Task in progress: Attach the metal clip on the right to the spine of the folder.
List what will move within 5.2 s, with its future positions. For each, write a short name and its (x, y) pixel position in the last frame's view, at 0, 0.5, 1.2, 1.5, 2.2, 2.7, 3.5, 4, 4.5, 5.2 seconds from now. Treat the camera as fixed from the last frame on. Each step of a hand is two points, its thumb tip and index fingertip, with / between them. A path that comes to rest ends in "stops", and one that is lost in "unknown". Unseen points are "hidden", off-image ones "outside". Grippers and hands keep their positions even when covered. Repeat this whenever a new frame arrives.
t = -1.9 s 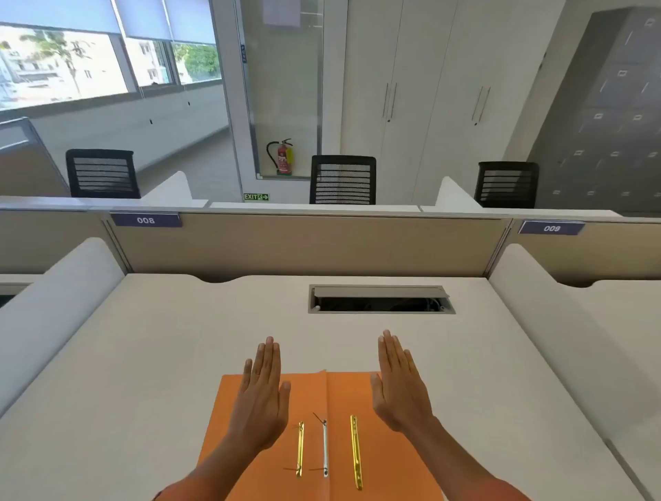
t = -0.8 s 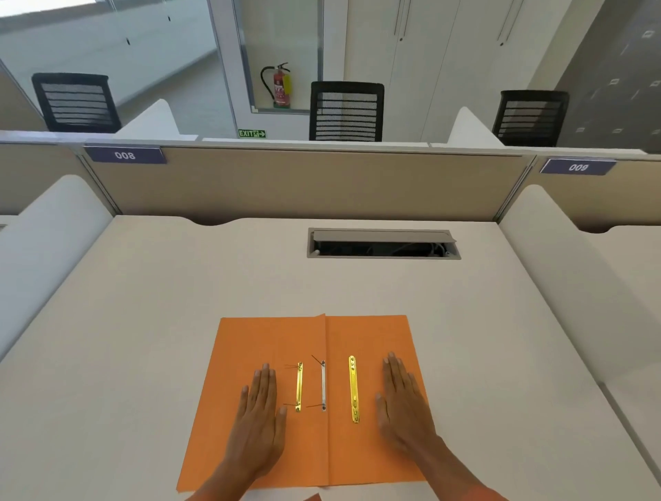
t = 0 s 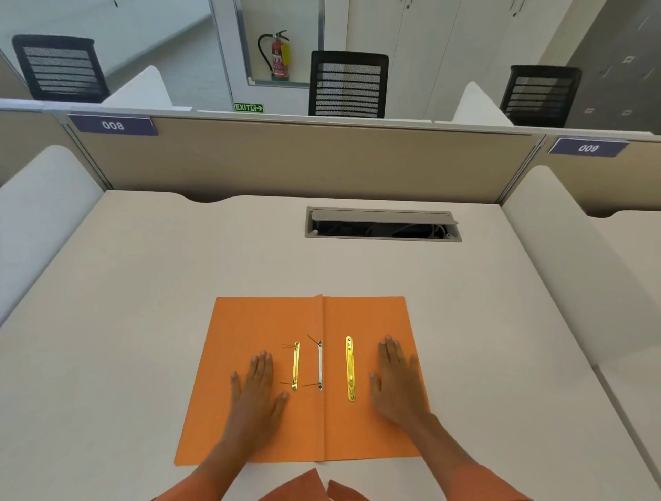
long gold metal clip bar: (350, 368) (350, 369) (350, 368) (349, 368) (323, 358) (315, 358) stops
left hand: (283, 387)/(267, 360) (307, 406)/(299, 390) (309, 394)/(308, 383) (310, 391)/(312, 385) (312, 388)/(317, 381) (310, 390)/(316, 381) (310, 389)/(315, 381) (303, 353)/(306, 339) (307, 347)/(315, 342) (310, 353)/(320, 345)
right hand: (376, 371)/(384, 342) (344, 370)/(349, 337) (344, 373)/(348, 339) (344, 375)/(348, 338) (325, 354)/(324, 325) (316, 356)/(315, 326) stops

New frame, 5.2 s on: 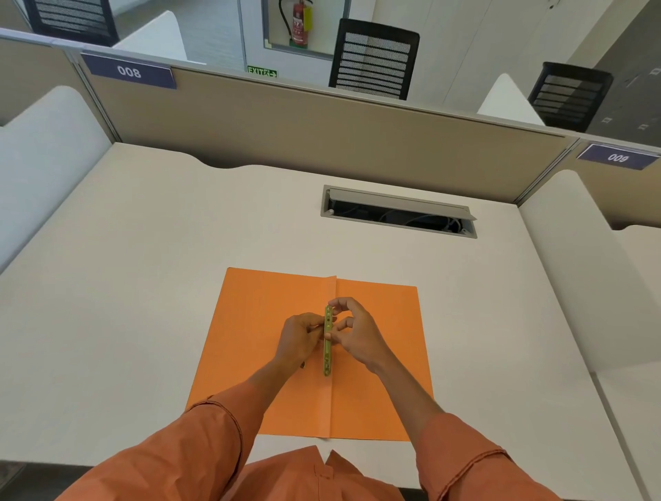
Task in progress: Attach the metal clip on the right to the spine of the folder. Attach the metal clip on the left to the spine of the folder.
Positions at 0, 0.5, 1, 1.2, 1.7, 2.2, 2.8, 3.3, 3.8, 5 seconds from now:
left hand: (321, 333)/(332, 326) (317, 328)/(326, 317) (310, 352)/(317, 341) (311, 365)/(327, 349) (315, 372)/(335, 359) (312, 387)/(334, 362) (310, 396)/(331, 369) (310, 396)/(330, 368) (310, 397)/(330, 369) (312, 392)/(331, 362)
right hand: (330, 336)/(331, 308) (327, 334)/(331, 308) (327, 342)/(330, 316) (325, 344)/(329, 315) (326, 344)/(334, 314) (340, 327)/(338, 328) (341, 321)/(338, 323) stops

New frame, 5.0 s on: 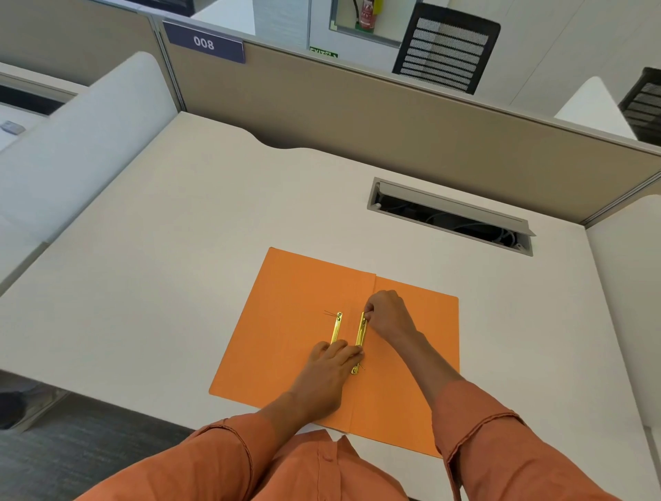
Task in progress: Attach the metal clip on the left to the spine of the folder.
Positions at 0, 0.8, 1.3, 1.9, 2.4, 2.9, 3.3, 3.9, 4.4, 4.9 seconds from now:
left hand: (335, 384)/(358, 358) (335, 388)/(357, 360) (335, 377)/(360, 353) (327, 361)/(354, 356) (328, 354)/(359, 352) (330, 356)/(358, 354) (332, 356)/(359, 353) (330, 358)/(358, 355) (331, 363)/(357, 355) (282, 338)/(274, 316)
right hand: (371, 316)/(368, 317) (368, 317)/(366, 315) (365, 321)/(368, 314) (352, 356)/(357, 364) (361, 372)/(357, 370) (356, 376)/(351, 385) (352, 373)/(345, 383) (351, 385)/(348, 384) (353, 385)/(351, 381) (349, 390)/(357, 374)

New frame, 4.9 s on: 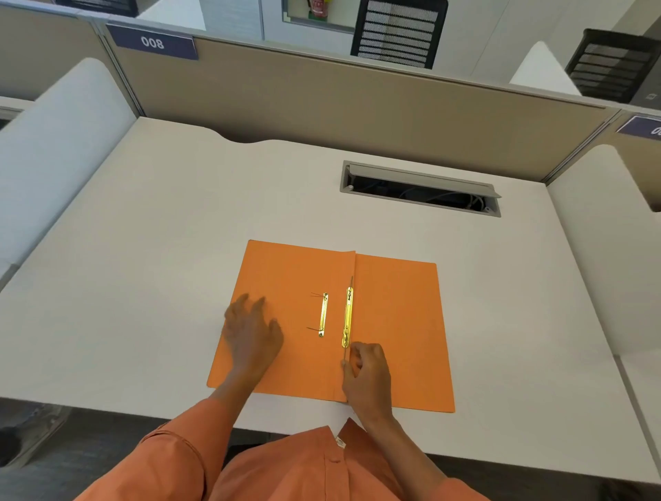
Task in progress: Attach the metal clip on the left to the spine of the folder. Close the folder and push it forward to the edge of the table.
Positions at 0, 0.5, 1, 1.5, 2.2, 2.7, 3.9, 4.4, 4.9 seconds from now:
orange paper folder: (339, 322) (340, 323) (341, 323) (356, 325) (403, 331) (404, 328) (395, 330) (392, 322) (347, 224)
left hand: (272, 324)/(261, 304) (252, 315)/(223, 308) (232, 298)/(236, 306) (266, 275)/(283, 284) (412, 288)/(377, 259) (359, 308)/(333, 297) (351, 331)/(347, 319) (343, 319)/(341, 306) (286, 226)/(290, 217)
right hand: (343, 362)/(348, 347) (343, 367)/(348, 352) (344, 369)/(349, 352) (385, 354)/(383, 347) (440, 348)/(431, 345) (473, 332)/(445, 340) (452, 358)/(460, 346) (452, 352)/(454, 339) (404, 256)/(411, 241)

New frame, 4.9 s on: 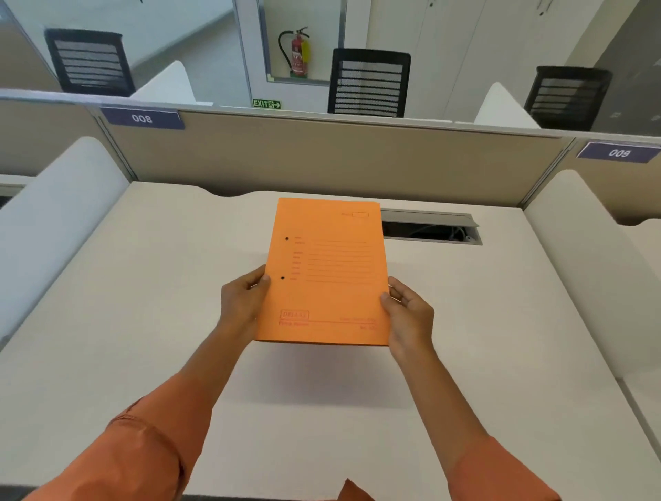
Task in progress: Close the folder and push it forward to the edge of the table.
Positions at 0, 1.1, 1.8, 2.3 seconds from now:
orange paper folder: (326, 270) (271, 231) stops
left hand: (266, 278)/(271, 268) (224, 241)/(225, 232) (245, 251)/(233, 235) (245, 251)/(235, 235)
right hand: (383, 297)/(390, 281) (313, 250)/(315, 239) (301, 256)/(311, 249) (301, 253)/(314, 241)

